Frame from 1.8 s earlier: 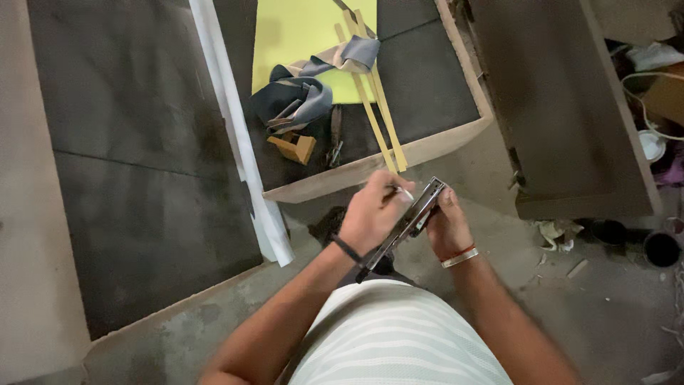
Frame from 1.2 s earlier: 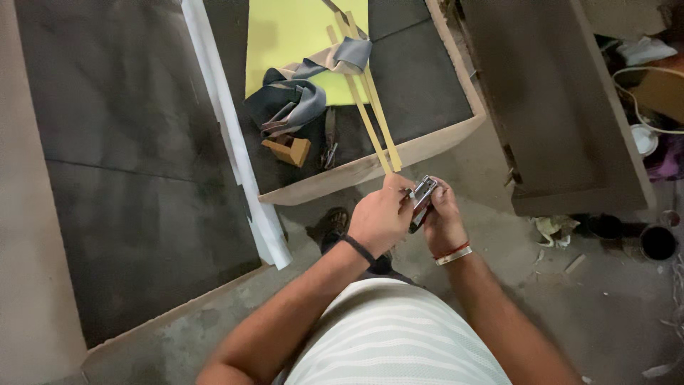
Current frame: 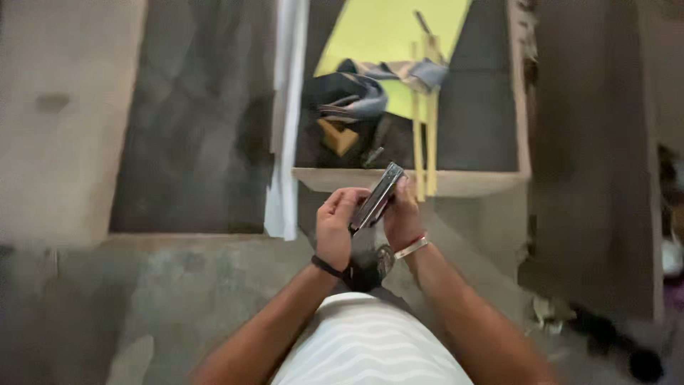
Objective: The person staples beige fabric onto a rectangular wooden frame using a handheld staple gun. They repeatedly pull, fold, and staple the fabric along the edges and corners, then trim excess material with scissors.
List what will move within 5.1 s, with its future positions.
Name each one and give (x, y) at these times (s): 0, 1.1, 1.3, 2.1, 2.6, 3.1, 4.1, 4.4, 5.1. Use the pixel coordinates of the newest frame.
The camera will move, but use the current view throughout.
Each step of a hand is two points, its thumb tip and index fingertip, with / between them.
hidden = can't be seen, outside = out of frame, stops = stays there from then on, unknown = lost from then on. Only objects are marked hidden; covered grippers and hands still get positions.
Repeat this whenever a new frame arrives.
silver staple gun: (378, 198) outside outside outside outside outside outside outside outside
left hand: (349, 193)/(367, 195) outside outside outside outside outside outside outside outside
right hand: (407, 178)/(392, 175) outside/(8, 272) outside outside outside outside outside outside outside

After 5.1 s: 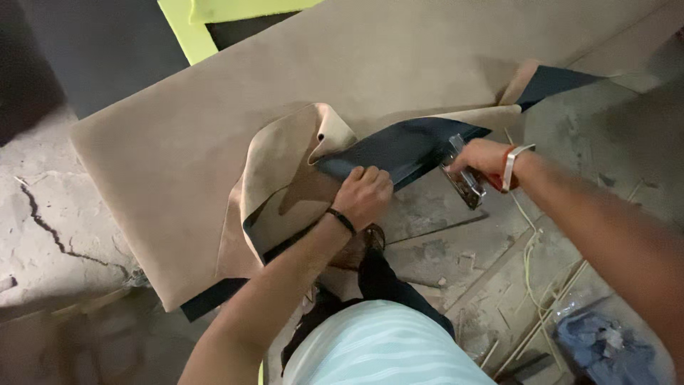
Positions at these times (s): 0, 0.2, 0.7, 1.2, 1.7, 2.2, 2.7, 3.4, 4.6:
silver staple gun: (463, 171) (459, 160) (446, 169) (434, 178) (421, 182) (408, 186) (408, 186) (400, 188) (385, 211)
beige fabric with dark backing: (374, 153) (372, 156) (369, 156) (370, 155) (369, 152) (368, 152) (361, 150) (335, 168) (360, 163)
left hand: (382, 190)/(381, 189) (381, 194)/(379, 195) (377, 196)/(379, 190) (379, 193)/(380, 190) (377, 195)/(376, 194) (377, 192)/(373, 195) (342, 155)/(346, 150) (286, 227)/(286, 224) (298, 233)/(306, 220)
right hand: (449, 172)/(458, 181) (456, 175)/(453, 173) (442, 183)/(450, 183) (428, 190)/(438, 191) (417, 194)/(423, 196) (410, 203)/(416, 203) (398, 191)/(401, 192) (393, 197)/(399, 197) (381, 215)/(387, 211)

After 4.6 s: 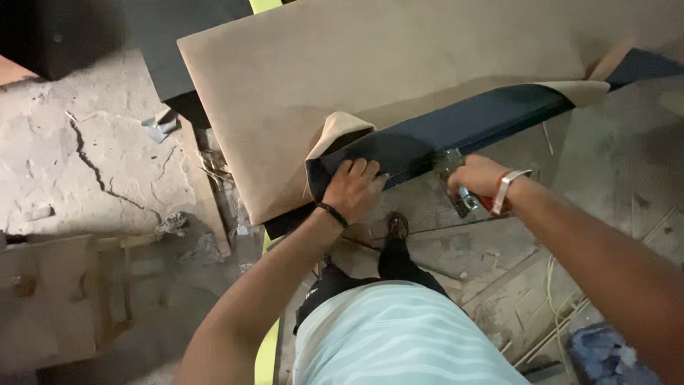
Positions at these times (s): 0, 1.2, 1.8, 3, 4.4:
silver staple gun: (456, 182) (430, 183) (420, 183) (413, 192) (376, 205)
beige fabric with dark backing: (433, 134) (436, 136) (438, 136) (410, 148) (393, 159)
left hand: (376, 188)/(385, 176) (383, 189)/(387, 181) (376, 196)/(378, 189) (309, 226)/(310, 219) (276, 227)/(276, 223)
right hand: (452, 185)/(458, 182) (432, 198)/(433, 197) (414, 201)/(420, 200) (403, 202)/(412, 211) (369, 214)/(381, 223)

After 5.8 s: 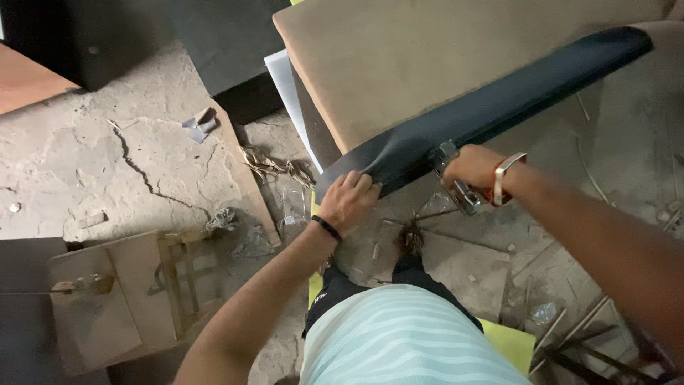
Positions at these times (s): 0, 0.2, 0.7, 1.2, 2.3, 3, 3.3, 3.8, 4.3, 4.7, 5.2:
silver staple gun: (453, 174) (453, 169) (446, 175) (429, 190) (437, 212) (416, 188) (449, 208) (430, 186) (481, 183) (469, 164) (497, 225)
beige fabric with dark backing: (476, 112) (472, 111) (473, 114) (463, 122) (462, 129) (477, 126) (486, 126) (497, 121) (518, 117) (502, 114) (510, 119)
left hand: (372, 200)/(378, 185) (372, 195)/(378, 187) (375, 195)/(385, 185) (368, 198)/(374, 191) (364, 199)/(374, 191) (362, 205)/(371, 195) (402, 156)/(381, 131) (394, 145)/(380, 142) (389, 147)/(374, 144) (387, 147)/(373, 146) (381, 151)/(371, 139)
right hand: (450, 182)/(455, 188) (447, 176)/(464, 183) (444, 189)/(455, 191) (424, 199)/(434, 205) (433, 228)/(444, 231) (416, 211)/(424, 217) (441, 219)/(444, 223) (420, 203)/(433, 206) (461, 185)/(470, 202) (461, 179)/(472, 188) (481, 231)/(491, 237)

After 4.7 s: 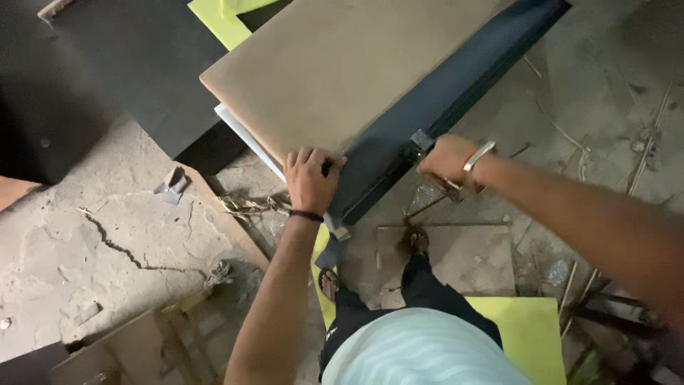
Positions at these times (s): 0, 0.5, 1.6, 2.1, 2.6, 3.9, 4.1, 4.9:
silver staple gun: (427, 153) (470, 204) (562, 143) (544, 59) (550, 50) outside (546, 58) (520, 64)
beige fabric with dark backing: (438, 102) (449, 103) (424, 105) (464, 103) (450, 98) (453, 93) (453, 86) (461, 69)
left hand: (342, 160)/(329, 163) (339, 165)/(326, 157) (473, 64)/(450, 59) (495, 97)/(494, 90) (496, 65)/(484, 66) (515, 47)/(513, 17) (501, 36)/(505, 18) (497, 50)/(498, 23)
right hand: (424, 170)/(437, 175) (457, 214)/(468, 216) (583, 128)/(558, 133) (539, 42)/(538, 48) (546, 31)/(521, 37) (606, 8)/outside (559, 43)/(530, 46) (528, 58)/(517, 57)

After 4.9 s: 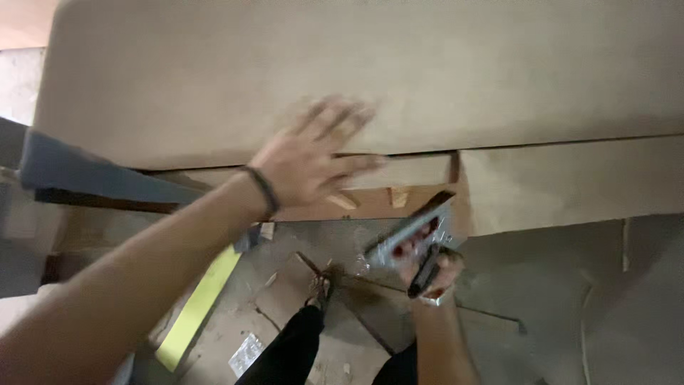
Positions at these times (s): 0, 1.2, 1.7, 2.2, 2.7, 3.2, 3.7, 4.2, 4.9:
silver staple gun: (417, 237) (308, 231) (236, 254) (233, 262) (232, 245) (245, 236) (270, 237) (288, 251) (201, 111)
beige fabric with dark backing: (251, 176) (247, 180) (319, 186) (254, 188) (244, 192) (256, 190) (264, 182) (274, 185) (204, 195)
left hand: (364, 194)/(391, 163) (312, 197)/(325, 161) (152, 247)/(162, 246) (197, 199)/(214, 166) (198, 202)/(210, 183) (202, 216)/(217, 182) (224, 188)/(243, 171) (222, 190)/(250, 174) (95, 213)/(104, 185)
right hand: (436, 240)/(420, 225) (328, 237)/(306, 219) (250, 257)/(237, 244) (260, 235)/(241, 248) (250, 208)/(230, 231) (264, 239)/(251, 228) (287, 204)/(272, 215) (299, 246)/(289, 246) (187, 159)/(214, 119)

